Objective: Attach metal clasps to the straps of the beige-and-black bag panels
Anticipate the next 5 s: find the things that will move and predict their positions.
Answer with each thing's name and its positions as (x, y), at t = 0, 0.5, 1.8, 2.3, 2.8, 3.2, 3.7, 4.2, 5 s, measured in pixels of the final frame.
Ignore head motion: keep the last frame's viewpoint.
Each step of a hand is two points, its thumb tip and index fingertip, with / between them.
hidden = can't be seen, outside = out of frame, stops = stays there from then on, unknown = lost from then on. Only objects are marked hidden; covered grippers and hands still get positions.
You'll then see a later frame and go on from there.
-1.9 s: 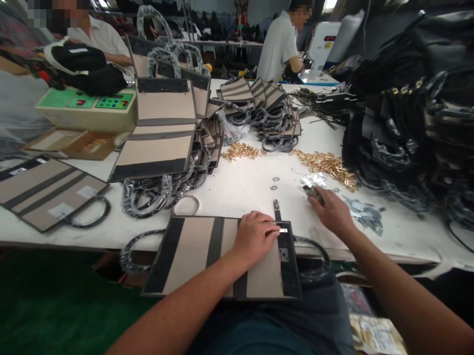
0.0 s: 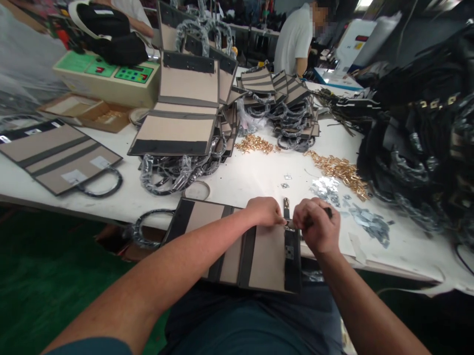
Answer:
beige-and-black bag panel with handles: (236, 247) (240, 242) (236, 242) (237, 242) (239, 240) (237, 241) (236, 239) (235, 241) (246, 278)
tape-wrapped hand tool: (311, 219) (314, 217) (318, 228) (319, 223) (349, 242) (335, 250) (312, 247) (345, 260) (376, 337)
left hand: (287, 223)/(279, 223) (289, 223)/(279, 222) (272, 290)/(296, 258) (273, 291)/(298, 258) (278, 287)/(297, 255) (278, 287)/(295, 255) (275, 287)/(294, 258) (277, 289)/(293, 259) (292, 307)/(318, 275)
right hand: (310, 202)/(312, 222) (313, 205)/(314, 223) (304, 203)/(304, 220) (301, 201)/(304, 219) (345, 219)/(341, 235) (343, 233)/(337, 246) (299, 227)/(300, 245) (324, 236)/(326, 254) (338, 310)/(321, 260)

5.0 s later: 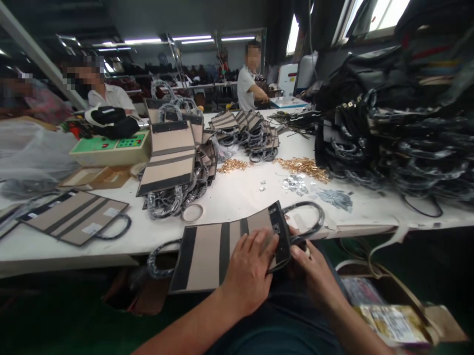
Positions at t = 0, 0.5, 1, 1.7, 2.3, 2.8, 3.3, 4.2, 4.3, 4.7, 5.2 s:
beige-and-black bag panel with handles: (233, 254) (305, 253) (345, 272) (298, 246) (302, 236) (301, 236) (293, 238) (226, 270) (228, 260) (234, 244) (236, 266)
tape-wrapped hand tool: (305, 251) hidden hidden (268, 193) (276, 214) (273, 216) (316, 209) (263, 275) (254, 286) (203, 349) hidden
left hand: (272, 269)/(279, 237) (281, 226)/(244, 131) (287, 260)/(292, 246) (258, 240)/(262, 241) (262, 235)/(263, 239) (262, 235)/(263, 239) (260, 239)/(265, 238) (208, 220)/(194, 220) (210, 215)/(196, 214) (218, 205)/(211, 201) (222, 207)/(217, 198)
right hand: (288, 249)/(285, 229) (357, 225)/(335, 177) unknown

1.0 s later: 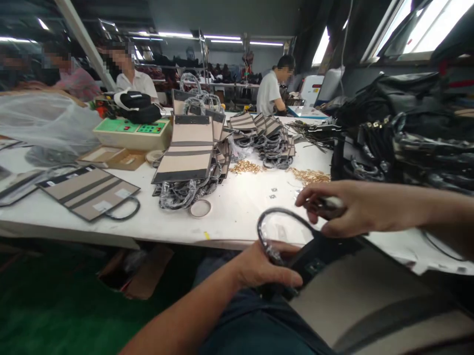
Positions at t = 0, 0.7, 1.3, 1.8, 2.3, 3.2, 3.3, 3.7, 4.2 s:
beige-and-black bag panel with handles: (374, 306) (308, 263) (313, 253) (313, 252) (308, 255) (250, 280) (249, 268) (254, 251) (253, 275)
tape-wrapped hand tool: hidden (282, 201) (289, 225) (286, 226) (335, 228) (279, 289) (269, 300) outside hidden
left hand: (307, 279)/(309, 263) (266, 248)/(268, 250) (270, 243)/(269, 247) (270, 243)/(269, 247) (272, 249)/(277, 249) (234, 223)/(220, 219) (234, 217)/(219, 213) (242, 208)/(234, 202) (245, 210)/(241, 200)

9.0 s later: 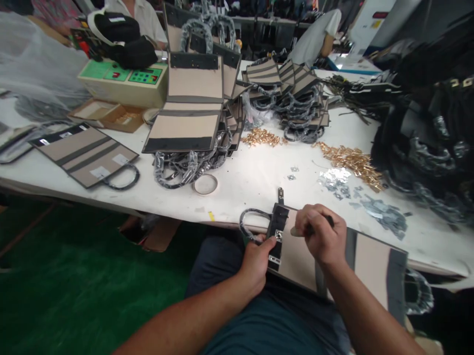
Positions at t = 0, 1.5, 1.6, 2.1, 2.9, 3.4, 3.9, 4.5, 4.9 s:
beige-and-black bag panel with handles: (337, 264) (336, 257) (336, 256) (328, 255) (326, 257) (327, 255) (328, 257) (325, 265) (325, 263)
tape-wrapped hand tool: (311, 227) (292, 225) (292, 227) (324, 243) (356, 238) (365, 239) (376, 241) (325, 247) hidden
small metal backing plate: hidden hidden hidden hidden hidden (357, 203) (325, 207) (279, 211) (278, 215)
left hand: (280, 237)/(277, 241) (275, 225)/(280, 209) (274, 226)/(279, 210) (271, 225)/(279, 211) (270, 222)/(278, 209) (271, 223)/(281, 209) (272, 226)/(279, 210) (275, 229)/(277, 209) (275, 222)/(281, 211)
right hand: (303, 210)/(304, 230) (288, 218)/(285, 217) (289, 222)/(285, 218) (287, 228)/(280, 221) (334, 201)/(327, 200) (357, 200)/(355, 201) (331, 207)/(333, 216) (284, 215)/(285, 220) (285, 217)/(284, 219)

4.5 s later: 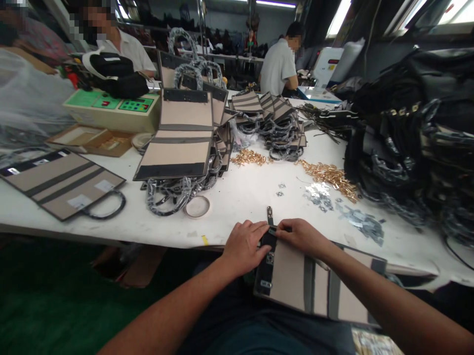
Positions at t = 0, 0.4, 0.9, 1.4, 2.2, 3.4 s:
left hand: (270, 248)/(270, 227) (270, 240)/(274, 228) (269, 237)/(274, 228) (272, 235)/(274, 228) (269, 238)/(274, 228) (272, 235)/(272, 235)

